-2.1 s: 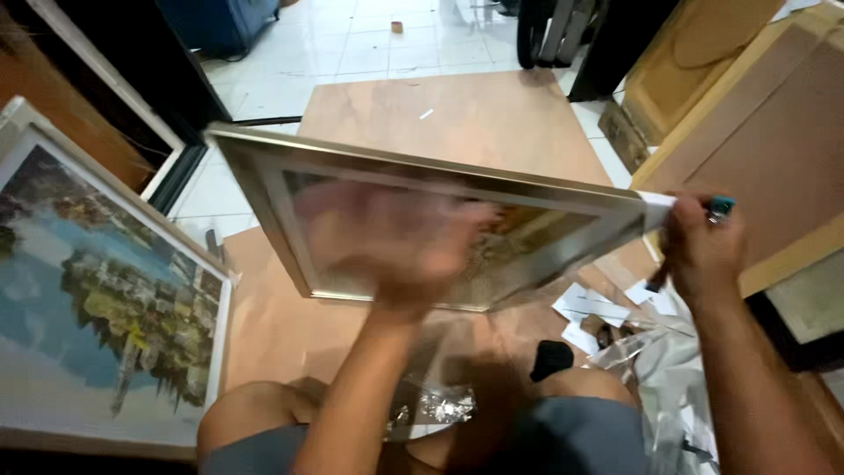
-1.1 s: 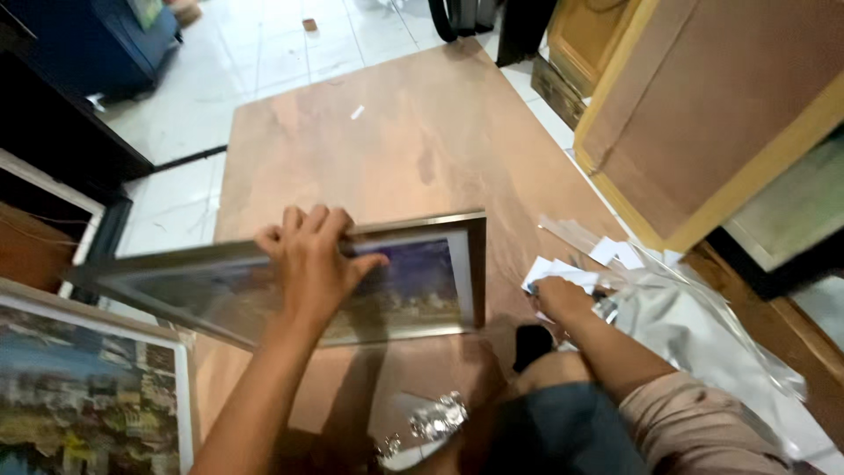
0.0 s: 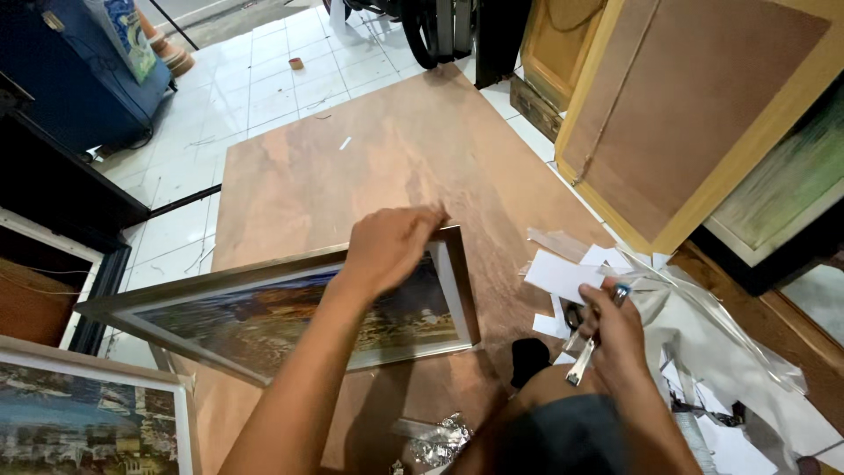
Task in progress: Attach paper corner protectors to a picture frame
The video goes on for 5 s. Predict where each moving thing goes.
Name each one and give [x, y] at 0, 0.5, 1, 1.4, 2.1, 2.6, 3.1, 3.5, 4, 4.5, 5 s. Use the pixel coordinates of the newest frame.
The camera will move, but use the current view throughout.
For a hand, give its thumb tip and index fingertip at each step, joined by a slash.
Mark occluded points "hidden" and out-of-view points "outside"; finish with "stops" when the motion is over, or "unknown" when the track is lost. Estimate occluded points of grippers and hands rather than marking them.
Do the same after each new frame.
gold-framed painting: [310, 310] [308, 309] [292, 315] [299, 322] [304, 314] [300, 312] [290, 363] [310, 441] [308, 468] [311, 473] [305, 469]
blue and metal stapler: [597, 332] [543, 345] [536, 353] [495, 274] [492, 281] [475, 276] [512, 300] [520, 406] [520, 432] [519, 458] [522, 400]
white paper corner protector: [563, 277] [499, 309] [496, 310] [456, 235] [456, 235] [448, 232] [464, 306] [500, 464] outside outside outside
left hand: [439, 227]/[440, 235] [450, 223]/[446, 210] [433, 233]/[457, 225] [425, 214]/[435, 217] [448, 253]/[435, 233] [447, 244]/[436, 227] [465, 312]/[467, 293] [481, 458]/[492, 428] outside/[502, 474] outside outside
right hand: [580, 285]/[595, 285] [519, 313]/[531, 303] [517, 315]/[533, 311] [472, 242]/[478, 239] [473, 245]/[488, 242] [461, 265]/[481, 229] [480, 318]/[482, 267] [513, 418]/[497, 384] outside/[500, 445] outside/[494, 441] outside/[498, 452]

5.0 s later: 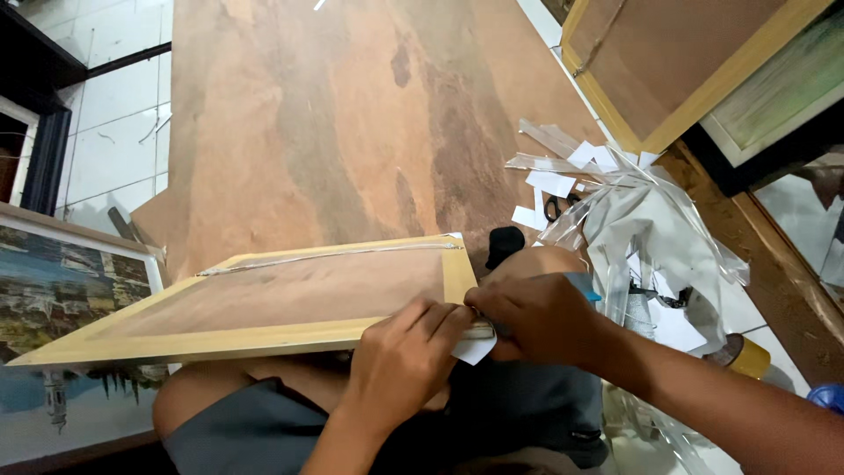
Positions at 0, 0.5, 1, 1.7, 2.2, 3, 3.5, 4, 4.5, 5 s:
gold-framed painting: [283, 301] [230, 236] [253, 188] [243, 228] [269, 276] [265, 273] [261, 275] [255, 268] [250, 269] [247, 265]
blue and metal stapler: [501, 256] [512, 198] [492, 101] [492, 173] [472, 278] [448, 266] [443, 277] [444, 243] [435, 268] [433, 249]
white paper corner protector: [476, 344] [459, 216] [446, 133] [451, 201] [463, 293] [462, 288] [461, 289] [458, 275] stops
left hand: [444, 338]/[464, 315] [446, 224]/[440, 238] [441, 132]/[424, 136] [439, 207]/[427, 195] [451, 313]/[433, 282] [452, 304]/[435, 277] [455, 303]/[427, 277] [446, 293]/[418, 272] [452, 295]/[422, 274] [446, 290]/[422, 245]
right hand: [475, 341]/[471, 301] [485, 220]/[472, 205] [463, 127]/[468, 126] [456, 224]/[464, 160] [469, 303]/[445, 268] [448, 308]/[415, 261] [446, 299]/[414, 269] [440, 300]/[409, 245] [449, 293]/[403, 262] [453, 295]/[426, 267]

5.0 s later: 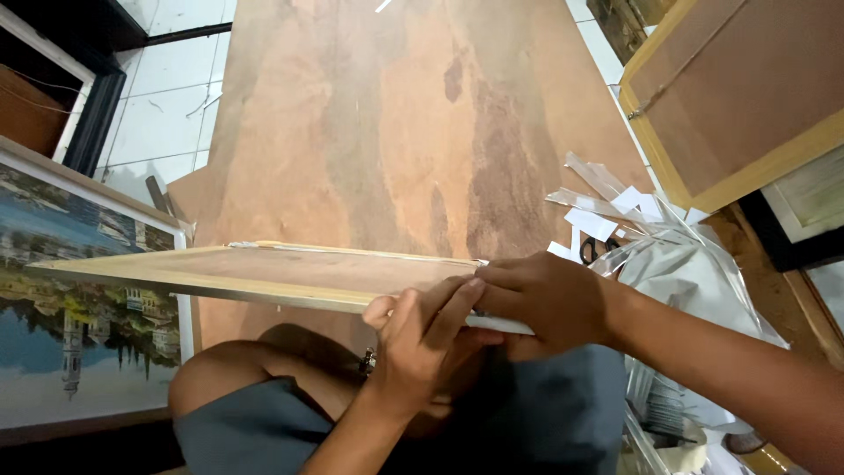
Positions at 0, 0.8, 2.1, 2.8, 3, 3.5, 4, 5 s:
gold-framed painting: [297, 276] [263, 287] [238, 293] [287, 239] [306, 217] [395, 94] [383, 86] [394, 134]
blue and metal stapler: [485, 287] [489, 254] [484, 240] [506, 216] [519, 187] [703, 171] [569, 208] [677, 254]
white paper corner protector: [501, 323] [499, 318] [501, 313] [483, 219] [487, 186] hidden hidden hidden
white paper corner protector: hidden hidden hidden hidden hidden hidden [595, 212] [658, 198]
left hand: [496, 335]/[477, 283] [496, 331]/[463, 313] [493, 331]/[466, 301] [298, 232]/[246, 227] [104, 201]/[101, 213] outside outside [585, 58]/outside
right hand: [495, 336]/[470, 301] [486, 303]/[489, 282] [501, 290]/[491, 261] [489, 231]/[501, 212] [492, 196]/[517, 193] [665, 171]/[667, 165] [565, 215]/[560, 215] [672, 221]/[676, 235]

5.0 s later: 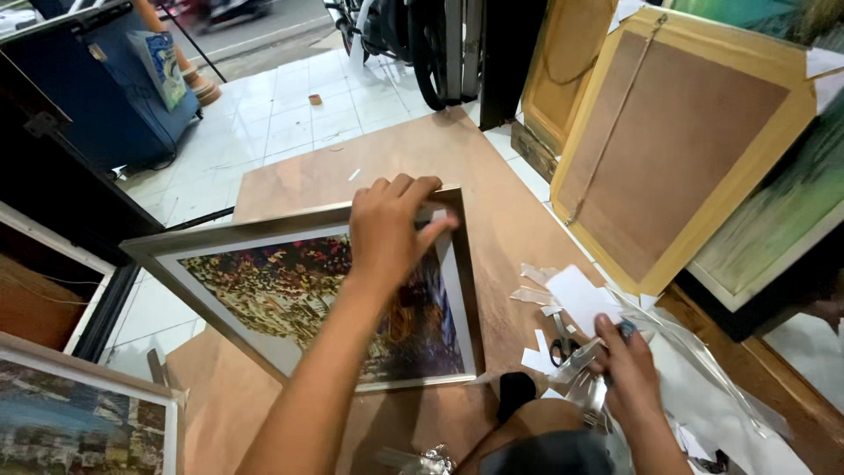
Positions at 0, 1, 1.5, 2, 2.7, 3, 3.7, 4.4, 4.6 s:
gold-framed painting: [330, 297] [328, 320] [323, 324] [316, 347] outside outside outside stops
blue and metal stapler: [615, 346] [510, 281] [525, 277] [496, 276] outside outside outside outside outside
white paper corner protector: [582, 298] [461, 227] [459, 231] [451, 248] outside outside outside outside outside
left hand: [458, 221]/[438, 189] [439, 288]/[441, 189] [454, 243]/[423, 231] [460, 270]/[429, 258] outside outside outside outside outside
right hand: [599, 316]/[608, 328] [488, 244]/[493, 235] [482, 256]/[510, 242] [465, 275]/[474, 247] outside outside outside outside outside

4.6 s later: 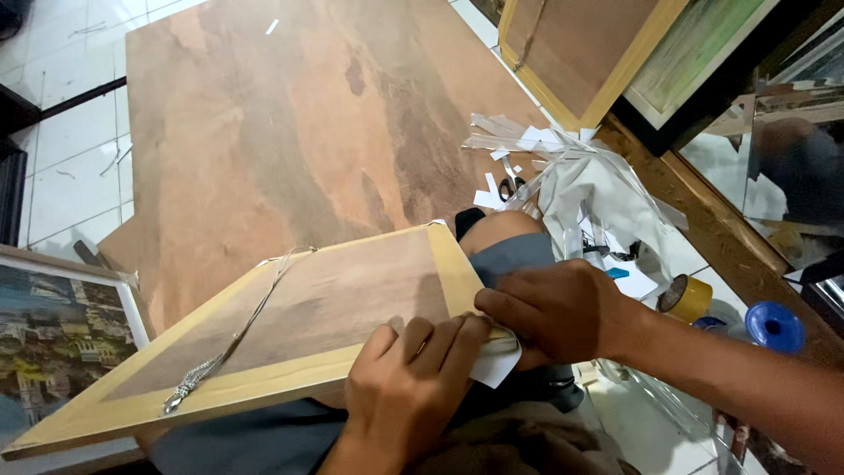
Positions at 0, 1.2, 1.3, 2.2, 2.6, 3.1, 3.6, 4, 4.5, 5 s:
gold-framed painting: [297, 321] [300, 318] [299, 320] [287, 326] [291, 323] [289, 318] [289, 316] [292, 315] [286, 319] [276, 331]
blue and metal stapler: [615, 274] hidden hidden [508, 296] [502, 305] hidden hidden hidden [509, 293] [505, 299]
white paper corner protector: [496, 359] [499, 361] [498, 361] [489, 373] [489, 380] [487, 369] [487, 368] [488, 365] [485, 360] [486, 369]
left hand: [468, 320]/[476, 318] [461, 327]/[480, 323] [460, 329]/[480, 322] [464, 341]/[469, 345] [493, 369]/[469, 341] [462, 335]/[469, 332] [456, 326]/[465, 329] [457, 322]/[465, 323] [467, 331]/[466, 330] [460, 342]/[464, 338]
right hand: [499, 364]/[484, 300] [493, 325]/[487, 300] [492, 324]/[489, 302] [494, 332]/[496, 329] [497, 346]/[495, 337] [493, 339]/[472, 306] [478, 332]/[472, 312] [482, 331]/[464, 310] [507, 301]/[479, 277] [489, 323]/[484, 319]

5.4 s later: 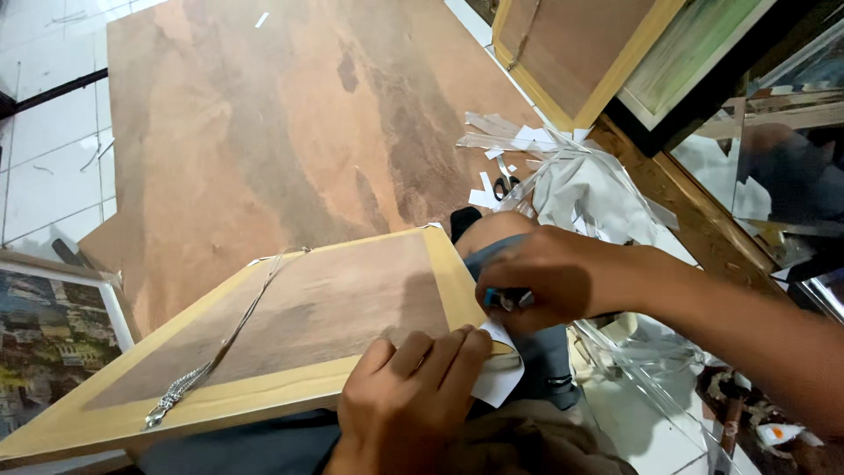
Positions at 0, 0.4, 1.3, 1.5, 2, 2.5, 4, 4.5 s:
gold-framed painting: [290, 330] [288, 328] [295, 323] [297, 320] [244, 275] [234, 125] [236, 320] [243, 310]
blue and metal stapler: [506, 300] [519, 249] [596, 276] [593, 274] [549, 196] outside [473, 310] [470, 309]
white paper corner protector: [498, 369] [499, 365] [498, 367] [498, 366] [471, 274] [423, 42] [478, 333] [481, 326]
left hand: [474, 344]/[479, 341] [479, 334]/[473, 342] [454, 339]/[476, 337] [470, 328]/[477, 330] [434, 277]/[464, 252] [405, 22]/[393, 33] [452, 350]/[448, 317] [454, 340]/[449, 310]
right hand: [497, 312]/[483, 307] [509, 273]/[494, 247] [482, 328]/[481, 303] [485, 321]/[482, 302] [509, 229]/[489, 192] [434, 16]/[439, 19] [471, 343]/[438, 304] [476, 330]/[449, 299]

